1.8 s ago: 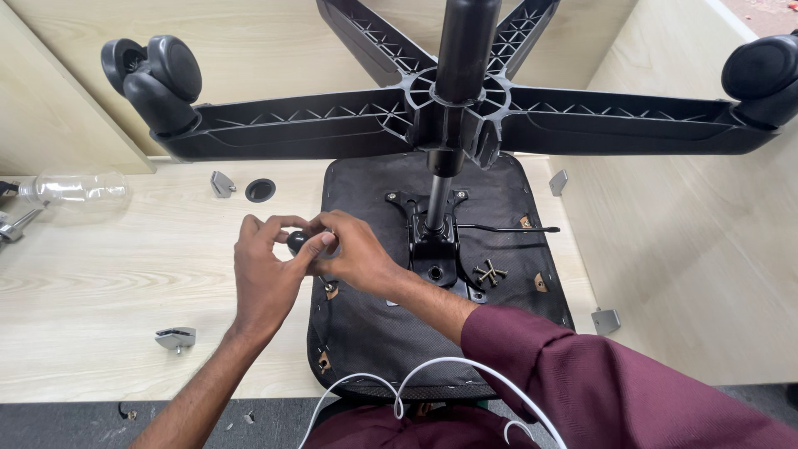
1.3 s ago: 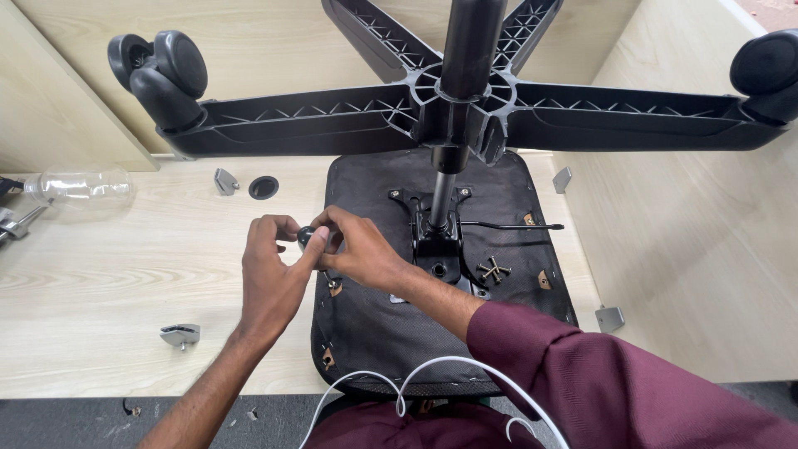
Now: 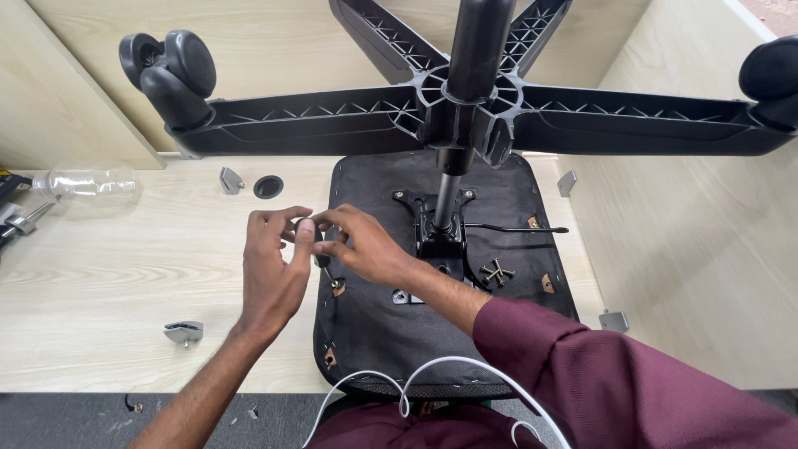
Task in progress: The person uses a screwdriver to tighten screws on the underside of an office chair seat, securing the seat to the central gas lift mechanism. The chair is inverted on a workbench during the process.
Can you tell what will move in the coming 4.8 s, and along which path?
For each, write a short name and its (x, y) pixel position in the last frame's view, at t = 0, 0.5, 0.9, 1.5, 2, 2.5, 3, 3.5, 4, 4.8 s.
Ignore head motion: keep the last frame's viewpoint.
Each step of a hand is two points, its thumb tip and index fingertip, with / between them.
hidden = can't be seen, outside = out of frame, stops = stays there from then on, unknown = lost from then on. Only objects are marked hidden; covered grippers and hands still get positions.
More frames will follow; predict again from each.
left hand: (311, 226)/(306, 219) (321, 221)/(307, 219) (332, 227)/(299, 230) (337, 224)/(307, 232) (342, 232)/(305, 231) (338, 229)/(308, 227) (324, 230)/(311, 222) (314, 232)/(316, 220) (316, 228)/(312, 221) (328, 230)/(319, 223)

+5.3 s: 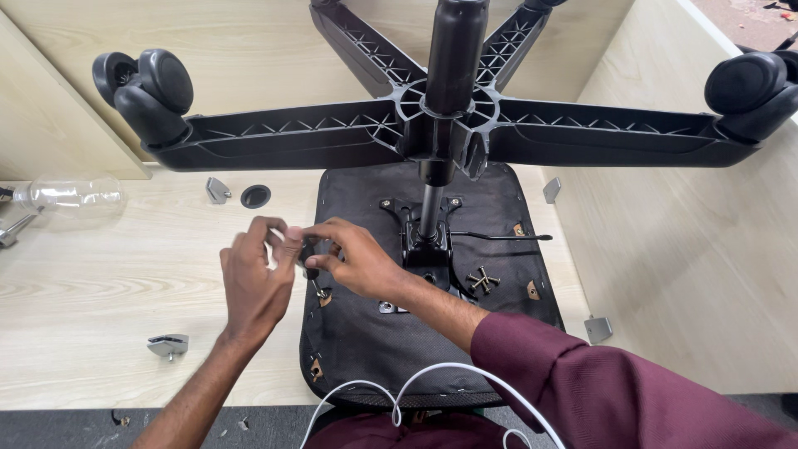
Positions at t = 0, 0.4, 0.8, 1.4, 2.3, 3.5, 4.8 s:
left hand: (302, 230)/(290, 237) (317, 239)/(289, 242) (302, 237)/(292, 231) (300, 237)/(297, 228) (306, 244)/(289, 235) (317, 242)/(289, 234) (310, 235)/(288, 223)

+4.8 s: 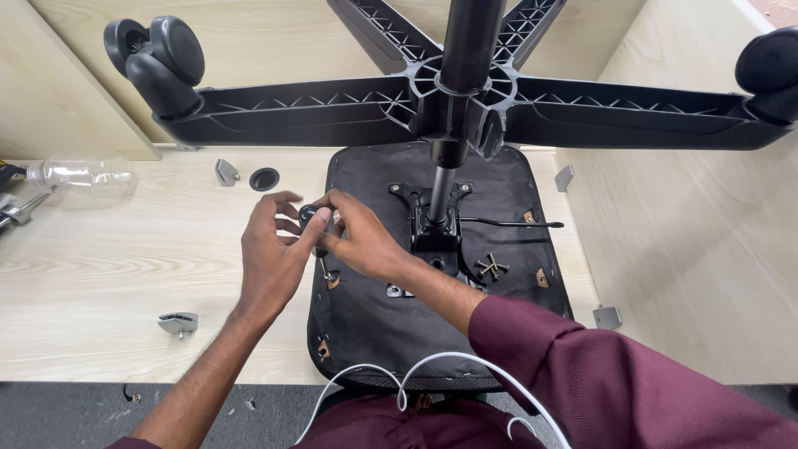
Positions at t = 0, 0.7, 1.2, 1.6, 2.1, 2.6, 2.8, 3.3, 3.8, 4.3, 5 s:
left hand: (321, 216)/(300, 204) (307, 217)/(299, 193) (318, 218)/(293, 223) (307, 216)/(296, 213) (310, 216)/(305, 207) (297, 215)/(293, 209) (297, 216)/(294, 214) (307, 219)/(301, 208) (305, 221)/(303, 208) (318, 216)/(296, 215) (317, 214)/(299, 209)
right hand: (316, 234)/(320, 212) (307, 236)/(311, 208) (305, 239)/(309, 215) (305, 247)/(314, 212) (311, 236)/(313, 206) (312, 232)/(304, 208) (308, 242)/(314, 209) (312, 226)/(309, 202) (306, 237)/(313, 208) stops

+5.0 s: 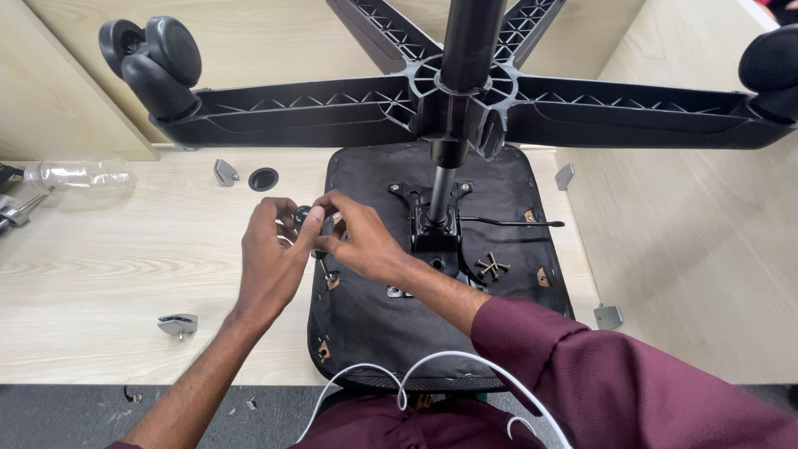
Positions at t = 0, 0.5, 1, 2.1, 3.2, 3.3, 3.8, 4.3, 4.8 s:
black-handled screwdriver: (318, 247) (316, 245) (316, 243) (318, 247) (329, 238) (329, 237) (336, 224) (416, 245) (469, 286)
metal screw: (329, 277) (329, 277) (329, 277) (329, 277) (331, 277) (330, 277) (328, 270) (360, 252) (414, 261)
left hand: (317, 213)/(298, 208) (315, 210)/(297, 211) (313, 210)/(293, 206) (313, 215)/(294, 214) (331, 287)/(329, 279) (333, 282)/(331, 280) (333, 264)/(330, 273) (356, 253)/(360, 248) (409, 265)/(406, 248)
right hand: (310, 238)/(314, 213) (313, 236)/(320, 201) (310, 242)/(314, 204) (318, 237)/(308, 210) (334, 225)/(330, 194) (334, 223)/(330, 192) (345, 210)/(339, 178) (389, 240)/(395, 225) (423, 266)/(426, 267)

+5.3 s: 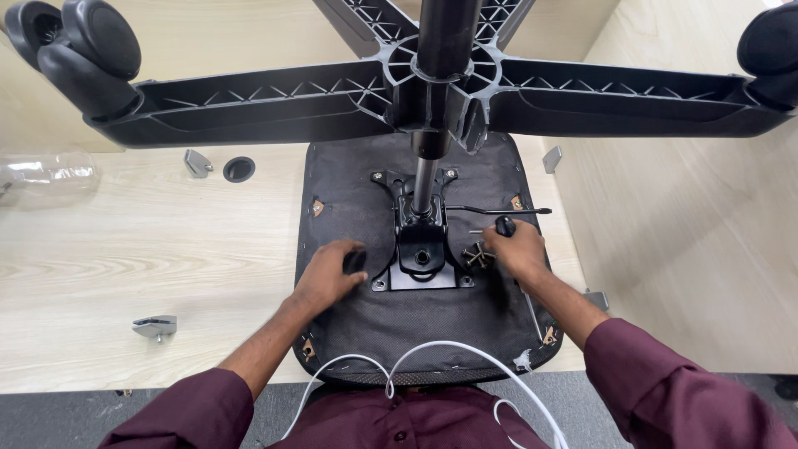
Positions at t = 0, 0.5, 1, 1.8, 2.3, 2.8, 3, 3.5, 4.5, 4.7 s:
black-handled screwdriver: (520, 268) (473, 266) (467, 267) (466, 277) (467, 262) (522, 282) (531, 283) (539, 266) (547, 314) (567, 330)
left hand: (367, 277)/(361, 244) (375, 302)/(381, 266) (375, 300)/(381, 264) (377, 304)/(385, 267) (381, 290)/(382, 260) (359, 255)/(359, 244) (341, 262)/(317, 235) (335, 269)/(295, 280) (322, 251)/(291, 258) (324, 244)/(292, 244)
right hand: (486, 235)/(489, 238) (446, 277)/(457, 255) (445, 282)/(466, 255) (446, 290)/(466, 259) (459, 281)/(459, 251) (474, 248)/(488, 240) (490, 272)/(511, 259) (502, 276)/(556, 263) (487, 296)/(524, 312) (493, 293)/(527, 311)

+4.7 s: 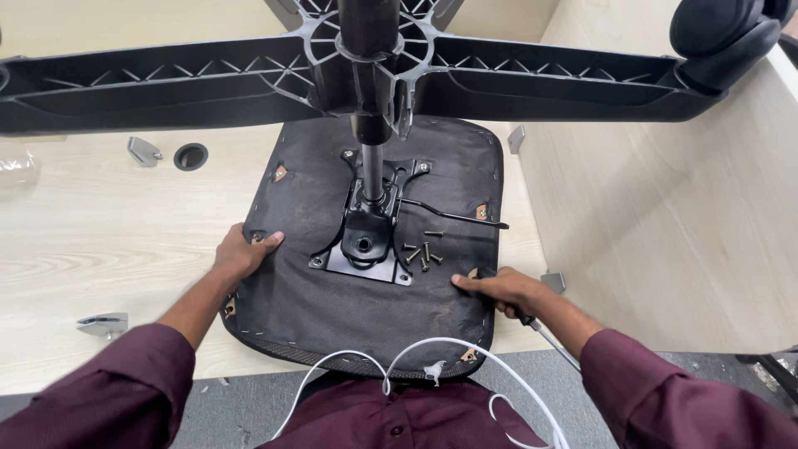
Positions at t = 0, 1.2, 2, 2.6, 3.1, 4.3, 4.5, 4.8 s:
black-handled screwdriver: (529, 319) (531, 287) (543, 304) (518, 204) (515, 209) (507, 229) (509, 237) (520, 242)
left hand: (282, 237)/(251, 238) (271, 292)/(232, 303) (262, 258)/(222, 259) outside/(64, 28) (166, 182)/(188, 199) (250, 236)/(213, 253) (254, 224)/(217, 238) (263, 212)/(225, 225)
right hand: (456, 284)/(491, 300) (479, 246)/(502, 258) (479, 275)/(499, 291) (485, 222)/(508, 208) (477, 225)/(518, 192) (477, 246)/(525, 198) (475, 252)/(529, 204) (480, 254)/(537, 212)

